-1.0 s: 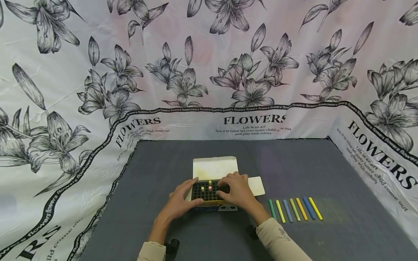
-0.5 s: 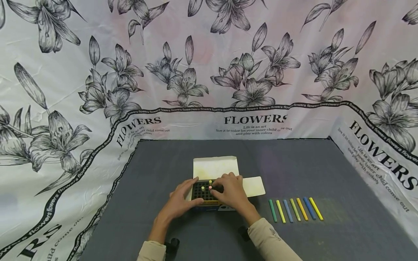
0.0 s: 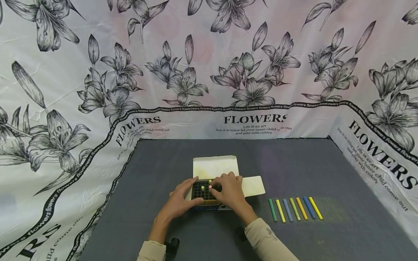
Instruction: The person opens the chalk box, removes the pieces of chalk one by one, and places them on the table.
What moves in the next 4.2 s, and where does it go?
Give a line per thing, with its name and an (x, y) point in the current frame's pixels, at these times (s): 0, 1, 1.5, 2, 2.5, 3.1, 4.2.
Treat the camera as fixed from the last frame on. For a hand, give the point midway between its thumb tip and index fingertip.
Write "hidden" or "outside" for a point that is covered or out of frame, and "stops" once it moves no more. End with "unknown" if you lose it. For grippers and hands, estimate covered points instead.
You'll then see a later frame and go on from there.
pink chalk stick: (210, 187) (210, 182) (216, 180) (238, 178) (259, 183) (281, 186) (325, 205)
right hand: (213, 187) (212, 182) (219, 177) (241, 174) (262, 176) (286, 179) (322, 193)

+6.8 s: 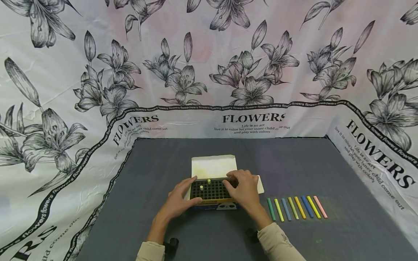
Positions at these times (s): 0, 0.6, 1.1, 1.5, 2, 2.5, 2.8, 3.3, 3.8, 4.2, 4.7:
yellow chalk stick: (209, 181) (209, 181) (208, 181) (208, 180) (209, 178) (209, 175) (212, 173) (225, 175) (241, 173) (254, 174) (278, 176)
right hand: (228, 178) (213, 182) (212, 181) (212, 179) (211, 178) (212, 172) (214, 170) (229, 168) (246, 166) (259, 167) (284, 169)

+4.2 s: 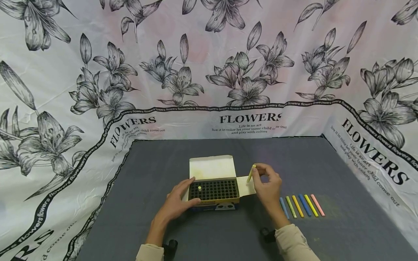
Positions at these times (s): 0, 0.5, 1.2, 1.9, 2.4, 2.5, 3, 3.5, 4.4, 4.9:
yellow chalk stick: (251, 173) (275, 175) (311, 188) (325, 203) stops
right hand: (256, 167) (281, 168) (314, 178) (321, 191) (321, 194) (321, 194) (313, 181) (286, 168) (236, 175) (215, 182)

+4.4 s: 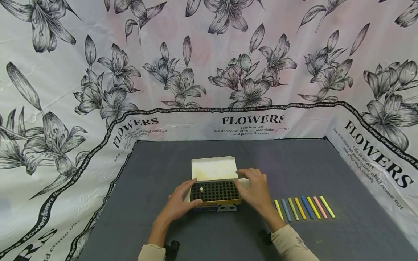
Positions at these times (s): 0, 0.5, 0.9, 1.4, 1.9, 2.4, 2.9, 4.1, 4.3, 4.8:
pale green chalk stick: (201, 189) (201, 189) (201, 189) (201, 189) (201, 189) (201, 189) (201, 187) (219, 180) (229, 178) (261, 175)
right hand: (238, 176) (217, 183) (210, 186) (205, 188) (204, 189) (204, 188) (203, 185) (222, 174) (232, 171) (264, 167)

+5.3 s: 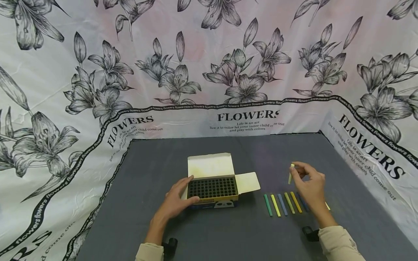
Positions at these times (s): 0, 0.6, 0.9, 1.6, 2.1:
pale green chalk stick: (291, 174) (320, 182) (329, 190) (329, 198) (329, 199)
right hand: (293, 166) (321, 173) (327, 179) (324, 187) (323, 188)

